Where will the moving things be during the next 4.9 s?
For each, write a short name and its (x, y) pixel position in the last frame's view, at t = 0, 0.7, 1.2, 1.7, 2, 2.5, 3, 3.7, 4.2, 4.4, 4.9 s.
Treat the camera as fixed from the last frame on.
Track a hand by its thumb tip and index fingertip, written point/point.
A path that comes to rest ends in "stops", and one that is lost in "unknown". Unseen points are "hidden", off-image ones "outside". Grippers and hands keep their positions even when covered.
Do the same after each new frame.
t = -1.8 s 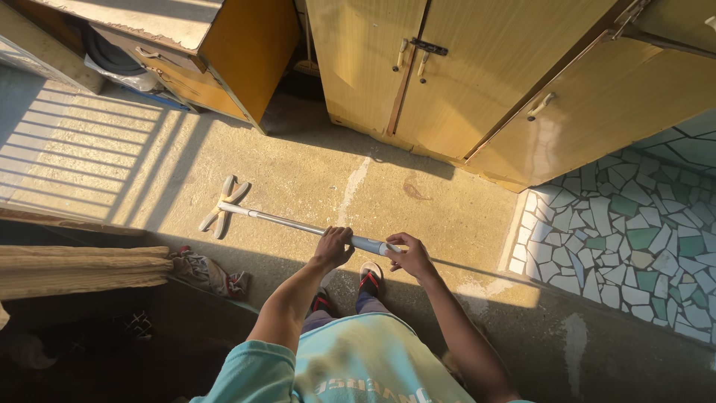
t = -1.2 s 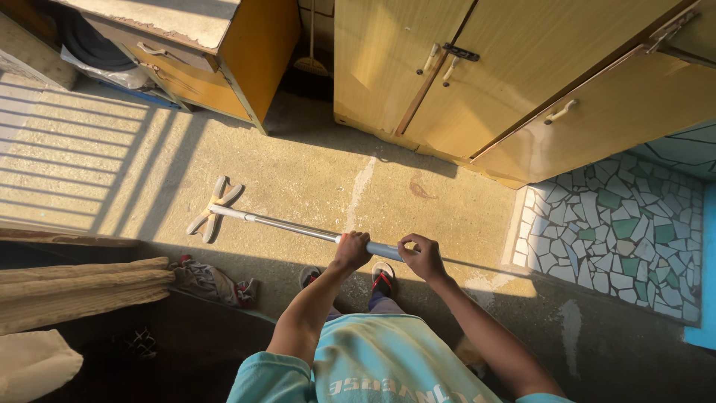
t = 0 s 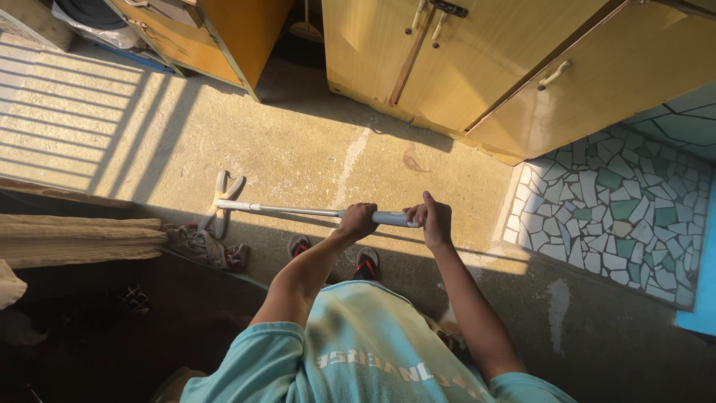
long-handled mop with X-shaped head: (302, 212) (298, 213) (251, 213) (238, 213) (242, 225) (271, 222) (292, 208) (193, 195) (185, 193) (206, 200) (308, 198)
left hand: (376, 218)/(375, 217) (377, 221)/(371, 219) (334, 227)/(328, 220) (313, 224)/(284, 209) (283, 224)/(297, 224) (298, 224)/(319, 227) (322, 217)/(345, 220) (231, 209)/(253, 212) (221, 205)/(243, 208) (243, 207)/(259, 212) (344, 200)/(351, 207)
right hand: (423, 196)/(415, 216) (437, 204)/(439, 231) (373, 209)/(377, 233) (349, 209)/(347, 217) (332, 237)/(327, 236) (350, 249)/(353, 243) (376, 238)/(378, 232) (273, 240)/(280, 234) (265, 231)/(272, 226) (284, 234)/(289, 230) (390, 227)/(390, 224)

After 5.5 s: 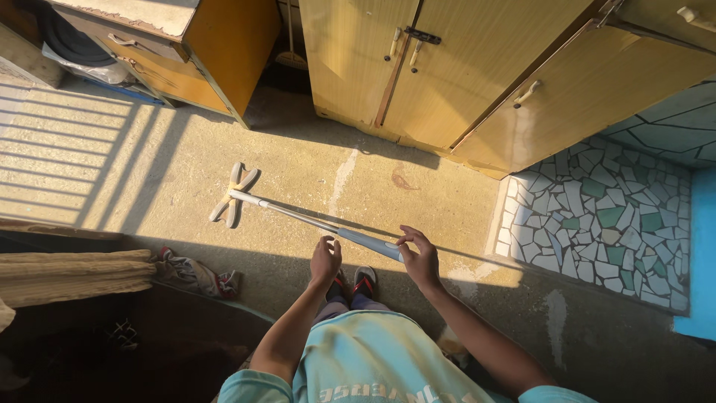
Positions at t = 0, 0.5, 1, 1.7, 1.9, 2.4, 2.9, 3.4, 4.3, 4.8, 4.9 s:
long-handled mop with X-shaped head: (308, 219) (285, 211) (285, 220) (306, 217) (329, 216) (379, 221) (335, 217) (259, 213) (315, 225) (333, 227) (329, 227)
left hand: (340, 240)/(332, 236) (345, 230)/(339, 220) (346, 245)/(342, 236) (378, 249)/(377, 242) (403, 243)/(401, 237) (454, 239)/(447, 236) (418, 242)/(413, 237) (347, 233)/(342, 229) (400, 237)/(395, 232) (388, 236)/(385, 230) (386, 236)/(383, 229)
right hand: (400, 244)/(398, 243) (382, 233)/(375, 238) (389, 250)/(383, 256) (405, 243)/(401, 249) (435, 237)/(429, 240) (506, 229)/(506, 230) (461, 228)/(460, 230) (374, 219)/(372, 220) (436, 221)/(435, 225) (454, 220)/(451, 224) (453, 219)/(451, 222)

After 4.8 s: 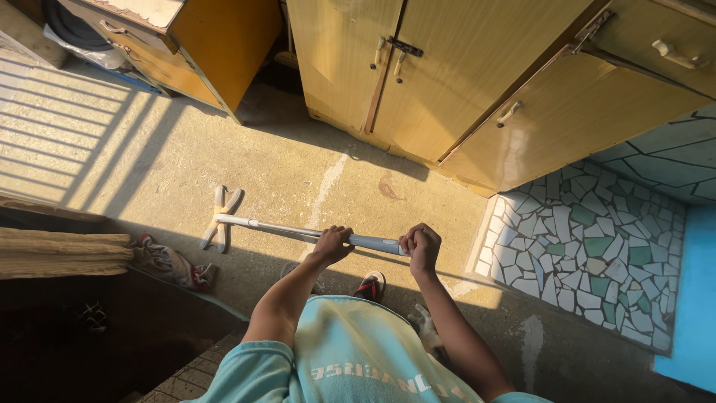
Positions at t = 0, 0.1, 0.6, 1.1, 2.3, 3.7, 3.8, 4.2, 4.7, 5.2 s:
long-handled mop with X-shaped head: (295, 231) (291, 230) (243, 236) (189, 235) (309, 231) (249, 224) (247, 228) (250, 232) stops
left hand: (353, 245)/(350, 239) (351, 245)/(349, 237) (327, 257)/(325, 244) (260, 256)/(251, 239) (361, 241)/(348, 240) (308, 259)/(289, 245) (307, 265)/(286, 245) (311, 266)/(308, 240) (317, 258)/(318, 253) (318, 260)/(319, 253)
right hand: (413, 236)/(409, 239) (413, 234)/(409, 238) (362, 243)/(359, 246) (274, 265)/(274, 260) (398, 280)/(392, 259) (335, 285)/(334, 259) (337, 283)/(336, 256) (337, 291)/(336, 263) stops

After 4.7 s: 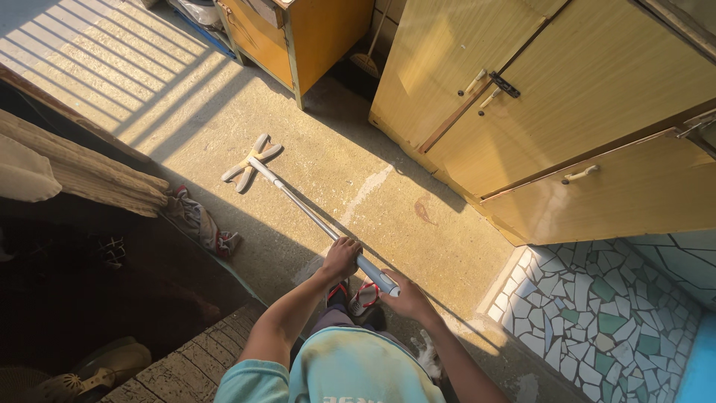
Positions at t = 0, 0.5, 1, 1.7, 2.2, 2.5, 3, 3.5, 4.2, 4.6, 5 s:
long-handled mop with X-shaped head: (307, 210) (308, 215) (320, 220) (378, 250) (336, 231) (304, 207) (296, 208) (301, 210) (368, 230) (417, 246) (402, 240)
left hand: (357, 256)/(359, 252) (359, 258)/(362, 252) (369, 258)/(373, 252) (416, 290)/(431, 261) (390, 281)/(391, 254) (360, 260)/(359, 247) (352, 257)/(350, 245) (359, 260)/(351, 245) (425, 262)/(418, 256) (469, 290)/(466, 286) (456, 291)/(453, 288)
right hand: (380, 296)/(383, 268) (381, 291)/(384, 266) (397, 291)/(398, 268) (461, 324)/(460, 305) (414, 307)/(415, 288) (378, 289)/(378, 267) (370, 290)/(369, 263) (370, 289)/(372, 264) (448, 292)/(451, 274) (507, 318)/(510, 303) (489, 313)/(494, 301)

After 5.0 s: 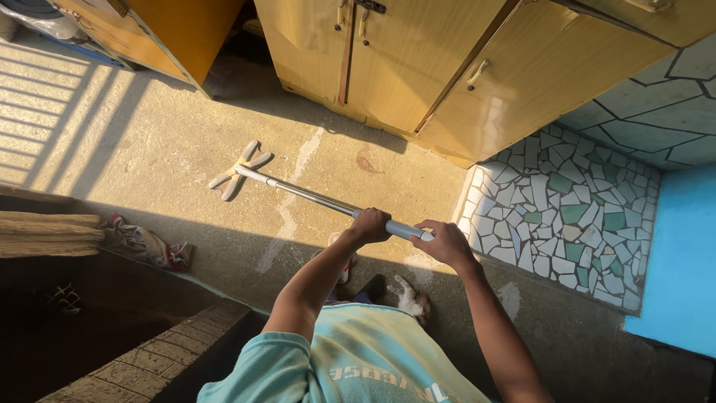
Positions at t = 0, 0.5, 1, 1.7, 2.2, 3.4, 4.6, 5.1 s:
long-handled mop with X-shaped head: (318, 198) (255, 196) (219, 201) (229, 217) (264, 221) (245, 227) (188, 209) (189, 214)
left hand: (391, 229)/(388, 227) (329, 232)/(331, 231) (293, 234)/(295, 232) (303, 252)/(304, 249) (335, 245)/(335, 240) (329, 257)/(326, 250) (275, 234)/(272, 231) (277, 231)/(274, 227)
right hand: (412, 242)/(418, 228) (346, 242)/(352, 231) (303, 245)/(309, 231) (319, 266)/(322, 247) (355, 263)/(357, 244) (343, 269)/(350, 252) (280, 249)/(285, 233) (286, 248)/(292, 232)

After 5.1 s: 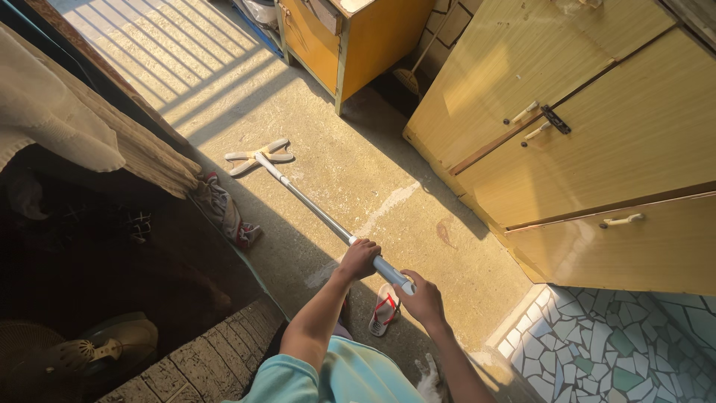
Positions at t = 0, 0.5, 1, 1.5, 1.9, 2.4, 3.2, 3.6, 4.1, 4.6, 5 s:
long-handled mop with X-shaped head: (318, 212) (313, 211) (339, 206) (355, 219) (319, 191) (304, 191) (363, 233) (335, 219) (325, 213) (352, 226) (345, 230)
left hand: (378, 261)/(377, 257) (367, 260)/(368, 256) (398, 249)/(399, 247) (409, 273)/(408, 268) (369, 240)/(369, 239) (345, 243)/(348, 238) (410, 279)/(408, 272) (374, 255)/(373, 251) (363, 254)/(363, 249) (401, 269)/(398, 263) (393, 271)/(388, 266)
right hand: (395, 286)/(402, 272) (383, 285)/(392, 273) (423, 270)/(432, 267) (432, 297)/(443, 293) (383, 267)/(393, 257) (355, 267)/(365, 260) (456, 306)/(463, 294) (413, 286)/(421, 277) (390, 291)/(399, 277) (444, 297)/(452, 288) (433, 301)/(443, 295)

